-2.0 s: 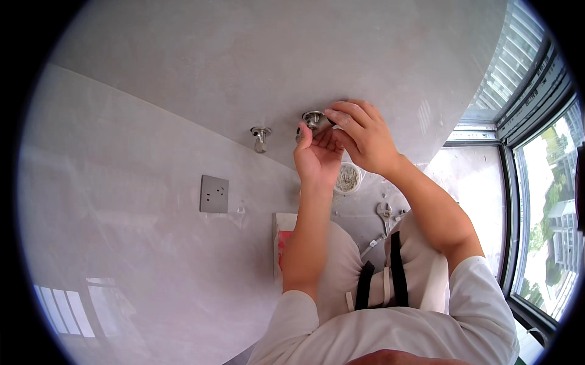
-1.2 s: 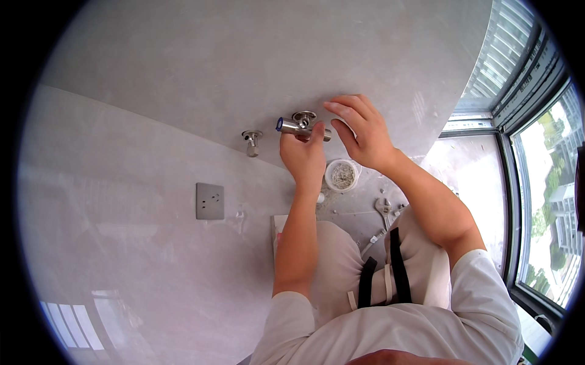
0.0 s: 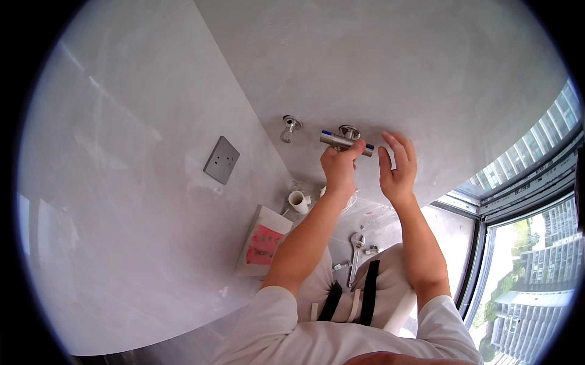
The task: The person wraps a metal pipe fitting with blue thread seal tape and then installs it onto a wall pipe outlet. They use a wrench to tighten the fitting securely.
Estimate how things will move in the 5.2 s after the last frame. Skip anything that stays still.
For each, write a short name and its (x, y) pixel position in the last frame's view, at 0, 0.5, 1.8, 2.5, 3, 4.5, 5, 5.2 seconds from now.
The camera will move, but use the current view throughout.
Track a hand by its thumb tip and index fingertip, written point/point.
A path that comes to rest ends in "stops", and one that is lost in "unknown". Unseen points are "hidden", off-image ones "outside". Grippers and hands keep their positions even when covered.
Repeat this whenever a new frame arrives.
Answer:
left hand: (362, 141)/(354, 147) (355, 151)/(342, 142) (359, 144)/(343, 138) (338, 148)/(338, 158) (342, 132)/(344, 144) (333, 127)/(344, 130) (360, 142)/(344, 135) (343, 148)/(342, 137)
right hand: (384, 148)/(386, 134) (382, 149)/(382, 136) (381, 152)/(384, 137) (379, 151)/(382, 137) (383, 150)/(385, 137) (367, 154)/(370, 135) (375, 152)/(378, 135) (373, 149)/(376, 133)

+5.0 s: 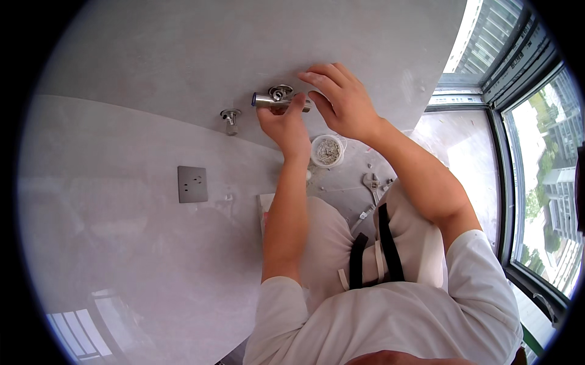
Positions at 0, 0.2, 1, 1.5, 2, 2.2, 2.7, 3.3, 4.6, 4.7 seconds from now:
T-shaped dual-outlet metal valve with blue-marked ends: (279, 101) (283, 96) (289, 97) stops
left hand: (301, 92)/(282, 95) (293, 107)/(281, 98) (273, 101)/(272, 104) (269, 102)/(267, 103) (269, 104)/(282, 108) (271, 105)/(281, 105) (258, 103)/(270, 107) (262, 100)/(268, 101) (265, 103)/(278, 101) (263, 104)/(282, 101)
right hand: (315, 95)/(304, 78) (312, 93)/(303, 77) (300, 75)/(297, 91) (322, 77)/(301, 93) (312, 81)/(308, 96) (312, 80)/(307, 95) (310, 80)/(316, 98) (310, 94)/(315, 89) (317, 81)/(313, 92) (315, 83)/(314, 84)

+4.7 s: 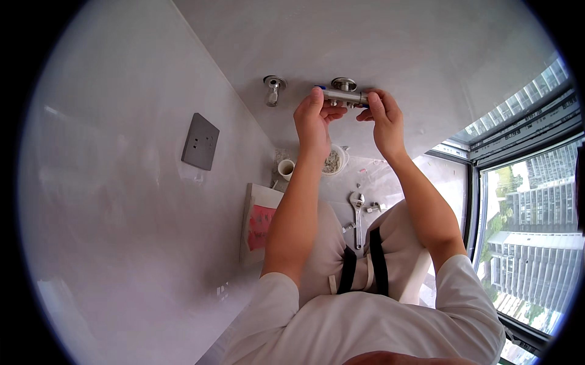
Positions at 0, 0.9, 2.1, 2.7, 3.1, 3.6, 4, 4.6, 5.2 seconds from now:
T-shaped dual-outlet metal valve with blue-marked ends: (344, 96) (339, 98) (328, 93) (337, 91) (335, 92) (331, 95) (330, 94) (341, 93) (343, 94)
left hand: (315, 89)/(328, 95) (320, 100)/(330, 94) (343, 99)/(325, 96) (324, 85)/(354, 99) (320, 79)/(337, 91) (342, 87)/(339, 97) (353, 97)/(342, 96) (344, 111)/(325, 94) (319, 99)/(336, 103)
right hand: (373, 94)/(364, 93) (378, 99)/(380, 91) (376, 100)/(378, 94) (373, 101)/(373, 93) (384, 100)/(385, 93) (384, 99)/(385, 92) (382, 100)/(384, 92) (360, 85)/(368, 77) (349, 76)/(361, 80)

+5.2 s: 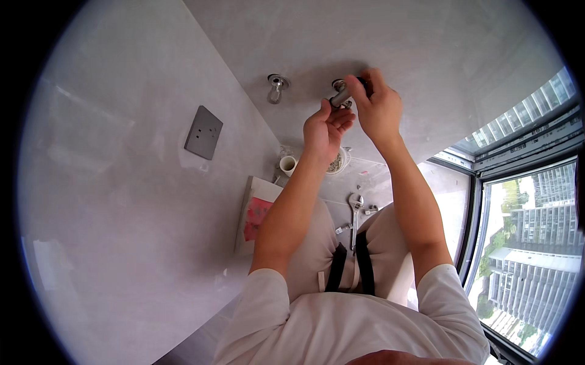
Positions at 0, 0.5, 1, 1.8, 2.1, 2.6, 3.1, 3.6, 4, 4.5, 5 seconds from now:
left hand: (322, 99)/(339, 104) (315, 93)/(326, 100) (314, 91)/(321, 97) (316, 84)/(330, 87) (317, 83)/(330, 86) (317, 82)/(322, 89) (313, 83)/(318, 93) (315, 80)/(316, 90) (325, 98)/(313, 85) (327, 102)/(316, 87) (324, 102)/(312, 82)
right hand: (349, 78)/(362, 83) (365, 87)/(369, 93) (366, 93)/(364, 100) (381, 88)/(360, 93) (381, 88)/(361, 91) (373, 92)/(369, 103) (368, 98)/(368, 97) (364, 98)/(366, 101) (359, 98)/(353, 109) (345, 106)/(342, 104) (351, 104)/(359, 97)

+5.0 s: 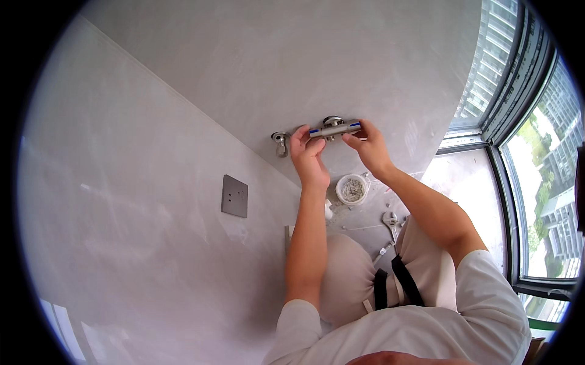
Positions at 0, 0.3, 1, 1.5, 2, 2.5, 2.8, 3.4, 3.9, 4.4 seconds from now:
small metal angle valve with white-taped thread: (406, 221) (406, 221) (406, 221) (406, 221) (405, 218) (423, 179) (416, 177) (397, 169) hidden hidden
small metal angle valve with white-taped thread: (454, 206) (454, 206) (454, 206) (454, 206) (454, 206) (454, 206) (457, 202) (463, 195) hidden hidden
left hand: (322, 141)/(307, 128) (333, 141)/(323, 122) (340, 140)/(328, 127) (329, 137)/(297, 131) (345, 169)/(330, 156) (413, 180)/(409, 174) (403, 182)/(405, 176) (402, 195)/(406, 157) unknown
right hand: (345, 134)/(350, 124) (345, 138)/(351, 117) (348, 140)/(349, 121) (397, 146)/(399, 135) (407, 229)/(399, 223) (419, 192)/(423, 173) (439, 195)/(452, 172) (460, 202)/(468, 189) unknown

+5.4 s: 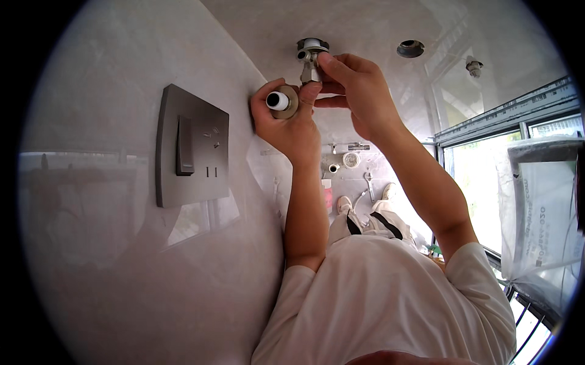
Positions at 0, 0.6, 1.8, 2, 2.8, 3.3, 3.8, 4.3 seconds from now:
right hand: (322, 54)/(321, 72) (303, 63)/(319, 85) (305, 67)/(336, 93) (305, 67)/(335, 91) (296, 66)/(305, 91) (304, 59)/(297, 79) (319, 53)/(298, 66) (308, 52)/(319, 82)

